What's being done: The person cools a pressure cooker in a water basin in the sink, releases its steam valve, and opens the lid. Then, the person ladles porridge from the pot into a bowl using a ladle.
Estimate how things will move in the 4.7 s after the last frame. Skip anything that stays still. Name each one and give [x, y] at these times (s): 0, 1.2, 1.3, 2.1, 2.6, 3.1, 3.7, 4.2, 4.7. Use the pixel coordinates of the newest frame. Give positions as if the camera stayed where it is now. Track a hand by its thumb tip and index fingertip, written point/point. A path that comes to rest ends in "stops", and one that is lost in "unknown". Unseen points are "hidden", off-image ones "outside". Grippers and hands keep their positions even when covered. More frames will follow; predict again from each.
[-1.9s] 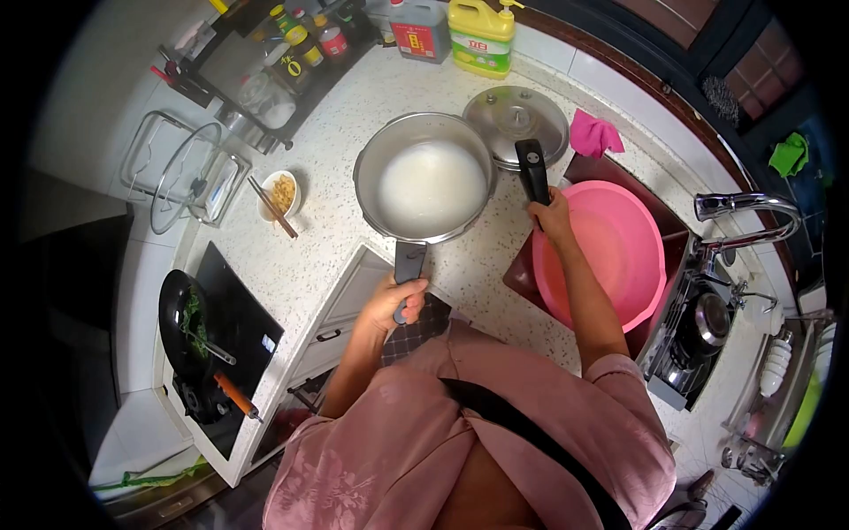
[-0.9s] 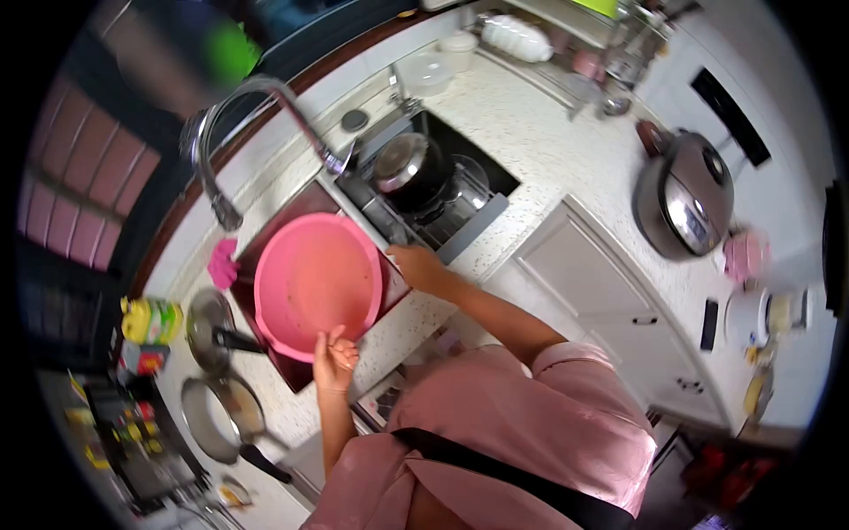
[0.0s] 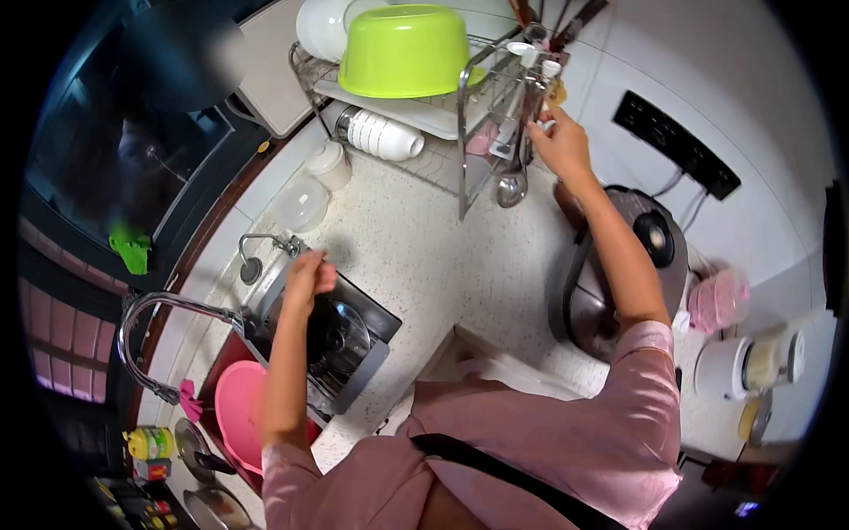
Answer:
steel ladle: [519, 146] [479, 224] [443, 252] outside outside [190, 527] [196, 522] [205, 521] [171, 524]
white porcelain bowl: hidden [375, 212] [339, 254] outside outside outside outside outside outside
left hand: [318, 253]/[326, 258] [378, 235]/[344, 213] [349, 283]/[313, 275] outside outside outside outside outside outside
right hand: [534, 124]/[544, 118] [425, 204]/[425, 207] [375, 227]/[381, 232] outside outside/[197, 529] [197, 529]/[197, 528] [193, 520]/[196, 518] [189, 505]/[197, 508] [149, 507]/[159, 508]

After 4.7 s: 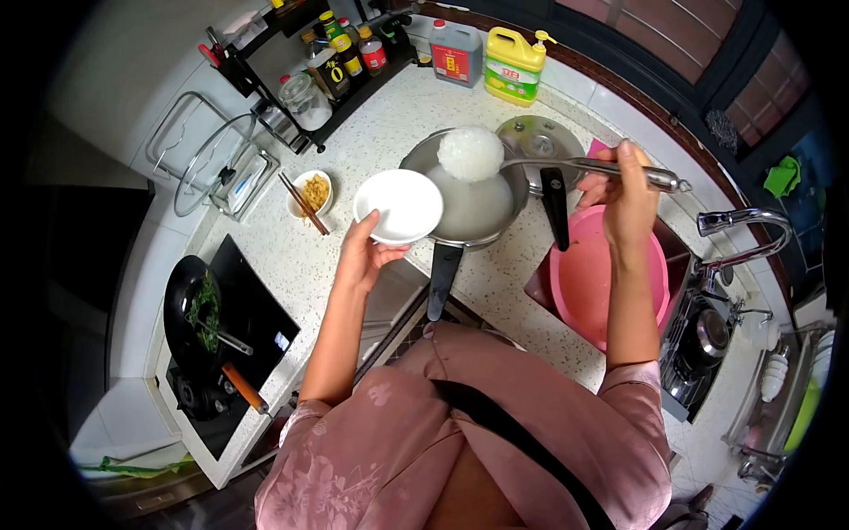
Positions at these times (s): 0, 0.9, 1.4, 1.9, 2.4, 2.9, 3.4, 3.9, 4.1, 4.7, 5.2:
steel ladle: [547, 162] [528, 171] [497, 209] [541, 153] [504, 220] [517, 182] [501, 202] [532, 150] [504, 178] [482, 214] [515, 146]
white porcelain bowl: [398, 207] [402, 206] [364, 227] [401, 207] [422, 201] [373, 214] [361, 232] [402, 213] [418, 209] [422, 204] [408, 209]
left hand: [375, 212]/[388, 210] [372, 213]/[397, 211] [334, 239]/[358, 228] [368, 214]/[392, 209] [387, 201]/[412, 197] [339, 224]/[368, 216] [327, 242]/[355, 230] [364, 218]/[393, 211] [379, 208]/[406, 201] [383, 206]/[412, 198] [367, 216]/[401, 208]
right hand: [623, 145]/[599, 157] [588, 177]/[574, 185] [538, 188]/[530, 198] [626, 133]/[605, 145] [559, 256]/[557, 250] [560, 176]/[554, 185] [543, 179]/[535, 192] [639, 134]/[610, 144] [611, 166]/[591, 179] [556, 276]/[558, 258] [627, 146]/[598, 151]

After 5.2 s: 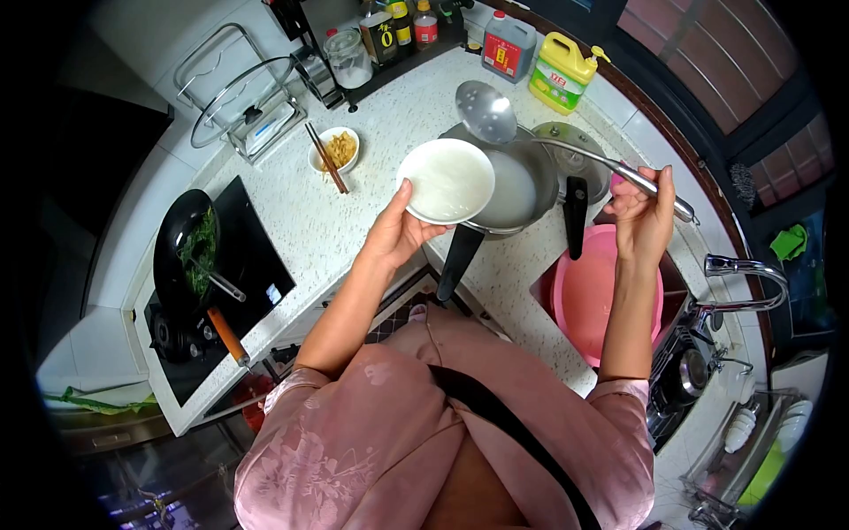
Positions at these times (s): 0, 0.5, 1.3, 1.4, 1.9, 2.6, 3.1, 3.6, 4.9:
steel pressure cooker lid with black handle: [572, 162] [572, 162] [572, 162] [572, 162] [572, 162] [572, 162] [572, 162] [572, 162] [596, 173]
steel ladle: [566, 146] [561, 174] [522, 196] [528, 184] [532, 172] [523, 153] [534, 186] [504, 204] [503, 214]
white porcelain bowl: [446, 182] [366, 197] [438, 199] [442, 199] [440, 186] [425, 187] [359, 206] [307, 229] [318, 223]
left hand: [405, 179]/[437, 180] [331, 205]/[357, 197] [395, 186]/[422, 181] [399, 187]/[423, 183] [394, 176]/[425, 176] [380, 182]/[414, 181] [325, 217]/[351, 208] [298, 244]/[309, 238] [503, 258]/[487, 214]
right hand: [668, 172]/[641, 170] [612, 180]/[602, 187] [611, 204]/[596, 216] [628, 195]/[610, 207] [614, 193]/[601, 197] [637, 156]/[612, 162] [552, 199]/[554, 200] [524, 247]/[515, 224] [597, 245]/[602, 248]

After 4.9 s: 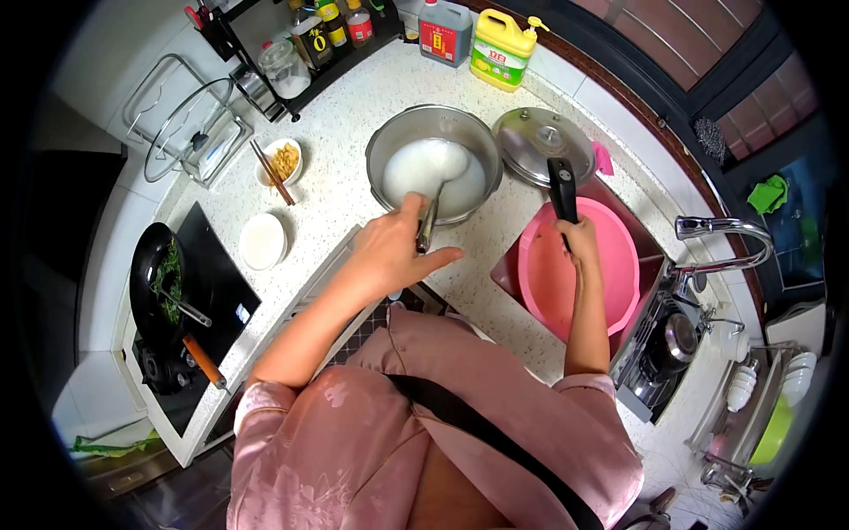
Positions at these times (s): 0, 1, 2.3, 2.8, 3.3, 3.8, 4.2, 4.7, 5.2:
steel pressure cooker lid with black handle: [544, 147] [461, 131] [420, 158] [418, 157] [436, 160] [438, 157] [418, 163] [420, 151] [421, 157]
steel ladle: [435, 205] [385, 240] [343, 208] [332, 170] [367, 116] [369, 115] [349, 105] [361, 109] [358, 104]
left hand: [441, 252]/[420, 208] [335, 297]/[360, 272] [292, 205]/[313, 204] [290, 146]/[301, 149] [344, 82]/[349, 92] [352, 85]/[346, 89] [313, 63]/[314, 69] [328, 83]/[325, 86] [329, 92]/[321, 98]
right hand: [554, 221]/[561, 224] [502, 245]/[510, 240] [446, 266]/[457, 260] [448, 266]/[456, 259] [461, 277]/[470, 269] [463, 273]/[474, 264] [449, 280]/[458, 272] [441, 265]/[453, 261] [442, 261]/[452, 255]

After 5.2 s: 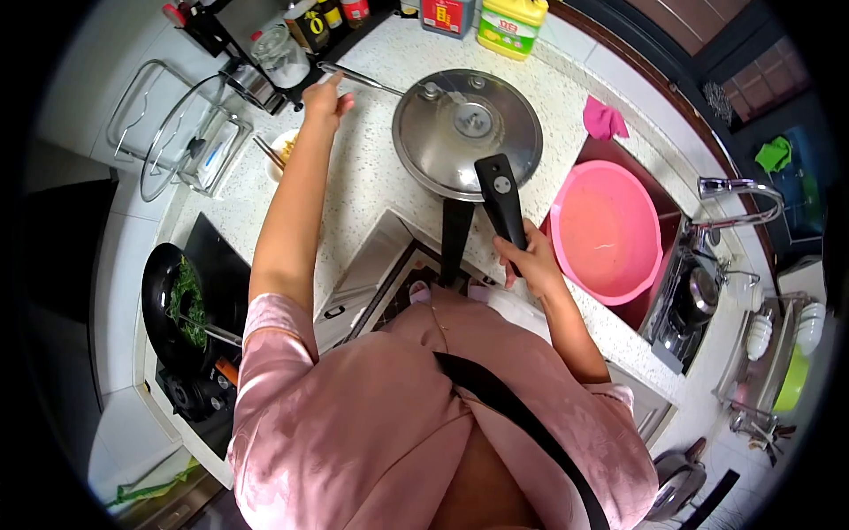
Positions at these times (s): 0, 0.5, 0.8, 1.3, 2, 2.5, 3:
steel pressure cooker pot: [466, 143] [467, 144] [470, 143] [469, 114] [456, 92] [445, 98] [445, 98]
steel pressure cooker lid with black handle: [467, 134] [476, 134] [483, 135] [483, 103] [459, 83] stops
steel ladle: [378, 85] [378, 85] [378, 85] [390, 57] [390, 39] [371, 38] [371, 38]
left hand: [343, 74]/[332, 82] [445, 220]/[461, 232] [471, 231]/[471, 242] [476, 207]/[471, 207] [421, 170]/[429, 183] [307, 290]/[319, 295] [304, 333]/[315, 333]
right hand: [497, 239]/[503, 232] [498, 238]/[500, 229] [510, 232]/[505, 225] [504, 203]/[508, 192] [517, 174]/[494, 191] [384, 281]/[380, 263] [279, 296]/[248, 249]

